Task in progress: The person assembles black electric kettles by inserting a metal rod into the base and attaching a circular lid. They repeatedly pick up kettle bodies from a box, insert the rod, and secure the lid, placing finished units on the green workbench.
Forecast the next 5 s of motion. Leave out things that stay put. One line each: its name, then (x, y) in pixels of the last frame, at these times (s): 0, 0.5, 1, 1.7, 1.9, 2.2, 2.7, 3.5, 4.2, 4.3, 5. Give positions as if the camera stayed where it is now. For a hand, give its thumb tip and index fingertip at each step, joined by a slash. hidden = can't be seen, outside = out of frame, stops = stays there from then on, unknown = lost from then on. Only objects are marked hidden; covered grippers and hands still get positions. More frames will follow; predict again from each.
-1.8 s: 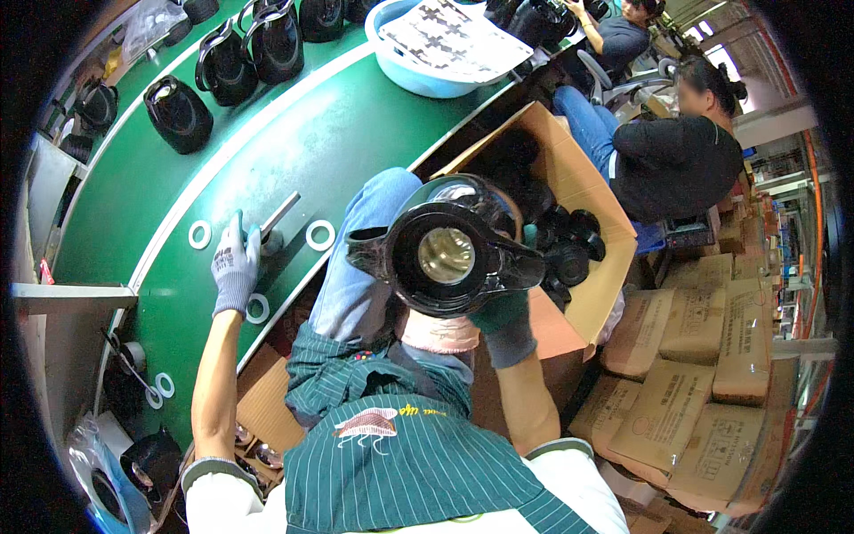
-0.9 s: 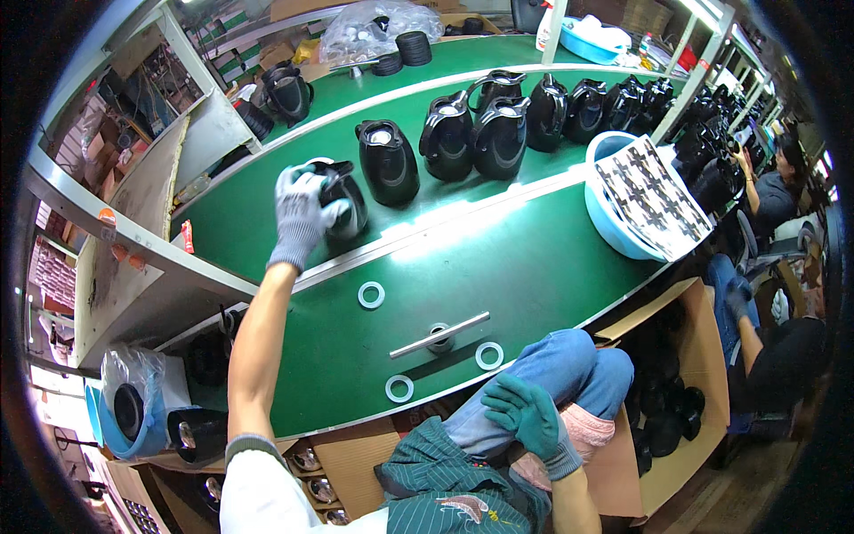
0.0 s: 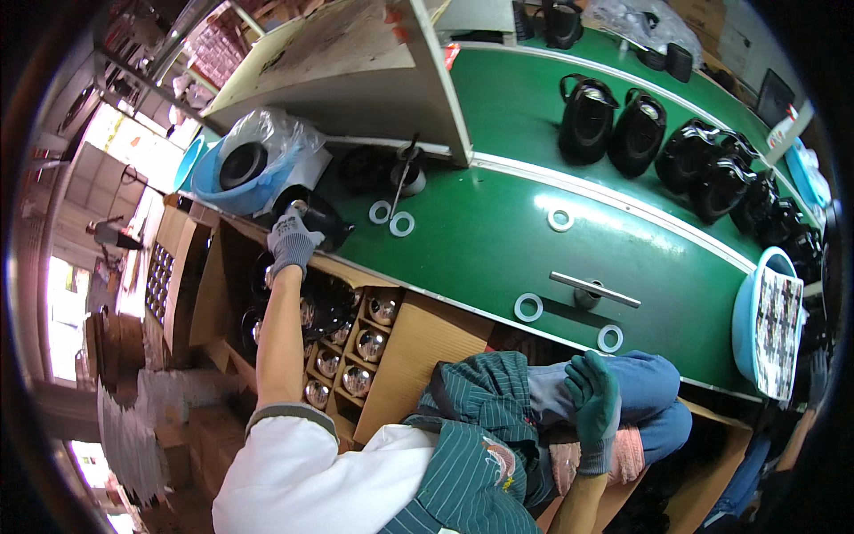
black kettle body: (312, 219) (502, 215) (666, 458) (593, 349) (583, 309) (576, 314) (585, 299) (535, 298) (591, 392) (591, 394) (596, 420)
round black threaded lid: hidden hidden hidden hidden hidden hidden hidden hidden (686, 449) (683, 451) (646, 475)
left hand: (311, 232)/(298, 213) (453, 250)/(462, 230) (615, 374)/(663, 355) (592, 351)/(598, 355) (563, 330)/(570, 336) (560, 333)/(567, 339) (561, 352)/(566, 358) (547, 342)/(548, 336) (581, 398)/(607, 377) (580, 401)/(607, 379) (578, 396)/(586, 409)
right hand: (609, 375)/(589, 356) (587, 380)/(624, 328) (631, 493)/(663, 496) (690, 425)/(689, 411) (694, 354)/(703, 362) (692, 350)/(703, 362) (705, 366)/(704, 370) (625, 469)/(622, 489) (650, 490)/(695, 441) (645, 494)/(690, 443) (576, 518)/(649, 485)

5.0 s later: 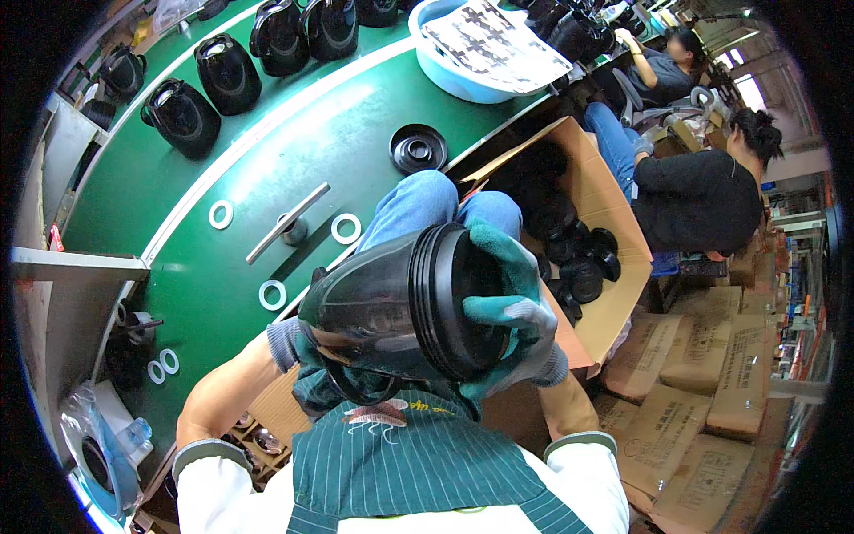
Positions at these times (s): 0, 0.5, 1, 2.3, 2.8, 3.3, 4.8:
black kettle body: (380, 310) (373, 297) (389, 288) (348, 236) (362, 262) (355, 272) (428, 325)
metal T-handle wrench: (290, 224) (290, 224) (290, 224) (290, 224) (290, 224) (290, 224) (456, 276)
round black threaded lid: (460, 302) (469, 302) (485, 289) (455, 235) (471, 280) (459, 288) (436, 315)
left hand: (362, 303)/(390, 295) (326, 284)/(336, 264) (338, 271)/(338, 247) (313, 222)/(316, 207) (304, 238)/(308, 214) (284, 250)/(304, 237) (439, 310)/(447, 248)
right hand: (464, 396)/(468, 311) (452, 396)/(480, 254) (482, 319)/(494, 234) (480, 293)/(517, 211) (478, 326)/(515, 215) (462, 373)/(497, 267) (514, 237)/(472, 214)

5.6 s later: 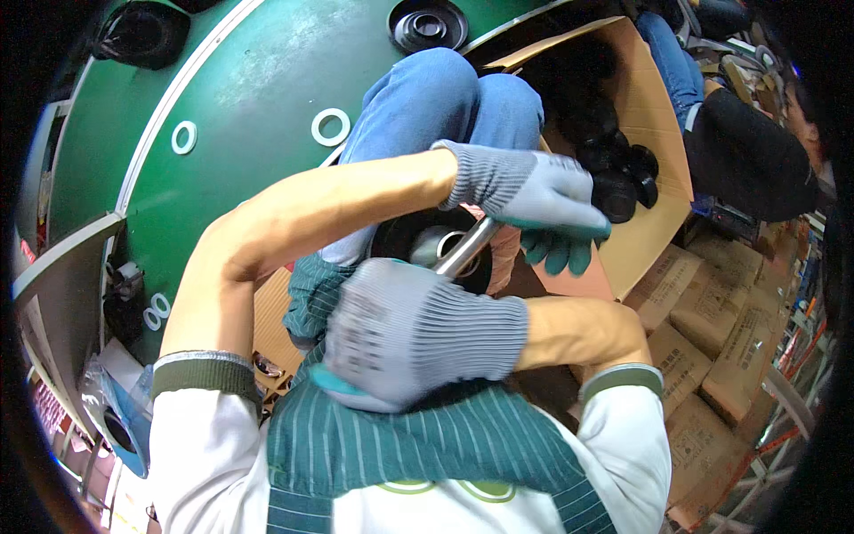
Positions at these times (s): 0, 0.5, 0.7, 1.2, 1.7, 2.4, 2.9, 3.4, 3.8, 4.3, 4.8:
black kettle body: (420, 251) (420, 251) (420, 251) (420, 251) (431, 274) (379, 157) (100, 116) (112, 87) stops
metal T-handle wrench: (458, 251) (483, 164) (431, 254) (450, 231) (431, 150) (252, 115) stops
round black threaded lid: (427, 247) (427, 247) (427, 247) (427, 247) (441, 245) (487, 104) (122, 111) hidden hidden hidden hidden
white gasket ring: (184, 136) (184, 136) (184, 136) (184, 136) (184, 136) (184, 136) (184, 136) (197, 140) (230, 193) (131, 232) (131, 232)
white gasket ring: (331, 127) (331, 127) (331, 127) (331, 127) (331, 127) (331, 127) (329, 125) (297, 196) (253, 206) (137, 253) (143, 241)
white gasket ring: (248, 219) (248, 219) (248, 219) (248, 219) (248, 219) (248, 219) (248, 219) (248, 219) (237, 221) (137, 259) (145, 244)
left hand: (574, 226)/(576, 238) (477, 189)/(472, 124) (474, 212)/(446, 164) (455, 258)/(434, 197) (398, 194)/(415, 110) (299, 276)/(264, 214) (102, 124)/(77, 128) (223, 184)/(198, 144) (252, 233)/(227, 198) (132, 296)/(106, 282) (245, 477)/(236, 484)
right hand: (347, 387)/(375, 350) (546, 341)/(431, 320) (563, 180)/(511, 117) (440, 179)/(446, 148) (457, 244)/(522, 169) (508, 139)/(482, 106) (319, 149)/(322, 122) (303, 213)/(294, 197) (266, 223)/(253, 203) (168, 244)/(152, 248) (152, 235)/(145, 232)

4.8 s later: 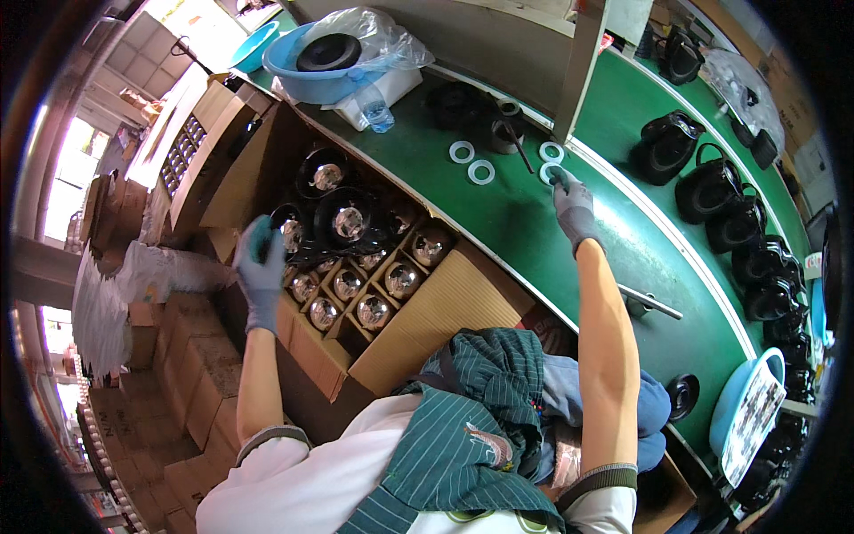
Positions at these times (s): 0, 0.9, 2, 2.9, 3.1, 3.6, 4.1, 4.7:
black kettle body: (290, 232) (543, 308) (604, 364) (589, 286) (607, 327) (597, 375) (595, 407) (613, 410)
round black threaded lid: hidden hidden hidden hidden (665, 495) (663, 471) (646, 476) (649, 482)
left hand: (286, 237)/(274, 219) (515, 345)/(548, 348) (623, 331)/(621, 336) (625, 352)/(620, 351) (628, 367)/(628, 361) (603, 401)/(626, 396) (604, 420)/(619, 427) (616, 407)/(621, 416)
right hand: (556, 185)/(553, 172) (544, 400)/(571, 378) (652, 473)/(658, 445) (631, 477)/(627, 476) (656, 501)/(656, 502) (622, 497)/(652, 486) (600, 511)/(629, 504) (600, 499)/(676, 479)

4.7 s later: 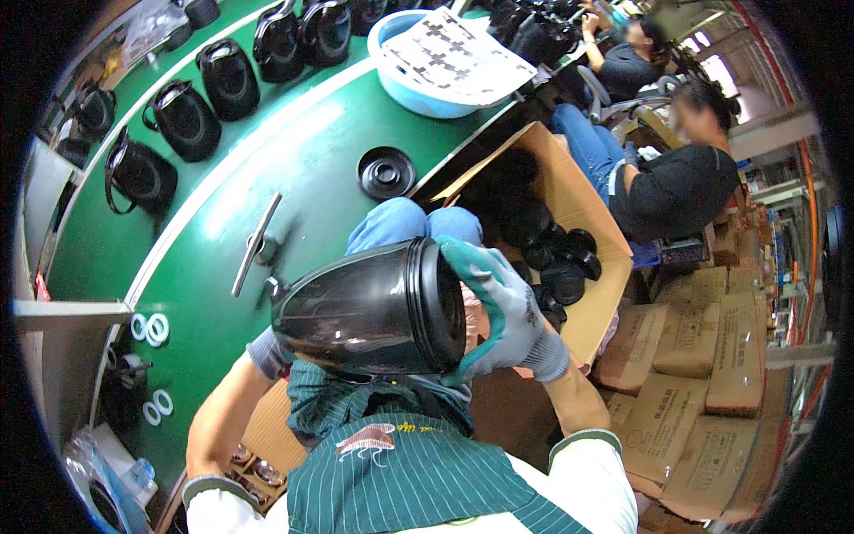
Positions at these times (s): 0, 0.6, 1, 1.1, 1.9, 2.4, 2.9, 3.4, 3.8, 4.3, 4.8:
black kettle body: (360, 310) (343, 297) (391, 304) (378, 303) (369, 303) (346, 310) (347, 328) (418, 289) (414, 342) (432, 337) (432, 337)
metal T-handle wrench: (259, 244) (259, 244) (259, 244) (259, 244) (259, 244) (259, 244) (259, 244) (259, 244) (257, 236) (427, 280) (418, 325)
round black threaded lid: (438, 304) (427, 288) (461, 289) (457, 288) (473, 302) (440, 314) (445, 341) (493, 260) (413, 317) (435, 323) (435, 323)
left hand: (344, 327)/(363, 310) (283, 268)/(290, 255) (305, 287)/(301, 269) (292, 276)/(290, 253) (305, 283)/(308, 262) (293, 292)/(306, 273) (290, 296)/(304, 282) (354, 309)/(356, 262) (264, 256)/(244, 231) (415, 322)/(414, 256) (385, 296)/(399, 277)
right hand: (448, 374)/(447, 253) (445, 341)/(457, 262) (460, 280)/(457, 227) (466, 289)/(470, 233) (461, 331)/(481, 247) (425, 379)/(449, 246) (435, 389)/(453, 265) (512, 250)/(494, 229) (412, 319)/(420, 262) (449, 234)/(415, 235) (471, 327)/(449, 313)

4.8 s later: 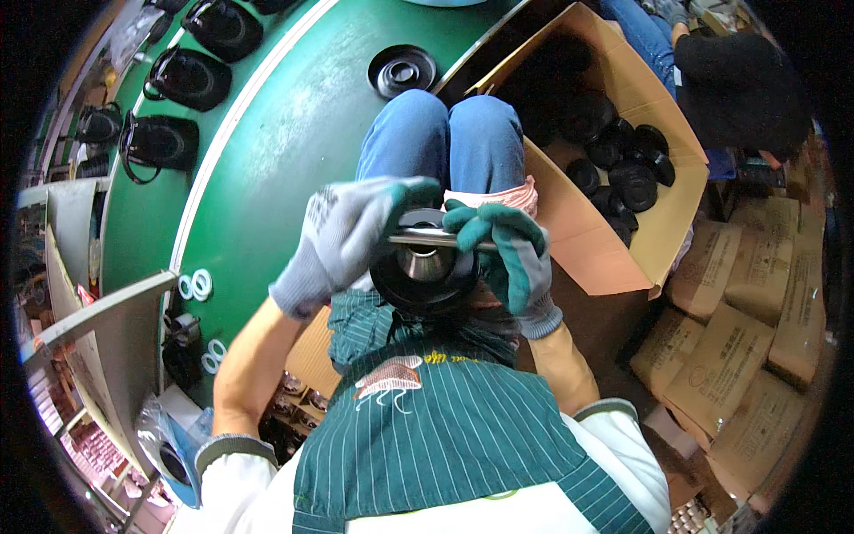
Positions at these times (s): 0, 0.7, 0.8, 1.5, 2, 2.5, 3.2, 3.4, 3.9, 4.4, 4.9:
black kettle body: (424, 278) (428, 270) (428, 268) (285, 188) (191, 124) (174, 123) (181, 104) stops
black kettle body: hidden hidden hidden hidden hidden hidden (260, 463) (263, 455) (245, 482) (176, 217) (243, 118)
black kettle body: hidden hidden hidden hidden hidden hidden (304, 460) (310, 456) (293, 509) (168, 304) (212, 184)
metal T-handle wrench: (427, 243) (301, 169) (291, 166) (288, 178) (287, 186) stops
round black threaded lid: (424, 267) (430, 245) (431, 245) (325, 126) hidden hidden hidden hidden hidden hidden hidden
left hand: (389, 209)/(410, 184) (250, 132)/(313, 135) (247, 145)/(298, 148) (271, 275)/(209, 255) (185, 127)/(162, 123) (176, 113)/(145, 105) (276, 477)/(285, 495) (276, 465)/(286, 480) (255, 512)/(247, 513) (131, 273)/(126, 259) (184, 151)/(166, 143)
right hand: (504, 242)/(472, 223) (432, 299)/(452, 206) (431, 302)/(446, 212) (380, 122)/(357, 111) (415, 129)/(379, 137) (404, 153)/(366, 165) (312, 249)/(301, 266) (331, 249)/(321, 260) (341, 236)/(331, 249) (291, 234)/(277, 206) (260, 152)/(242, 127)

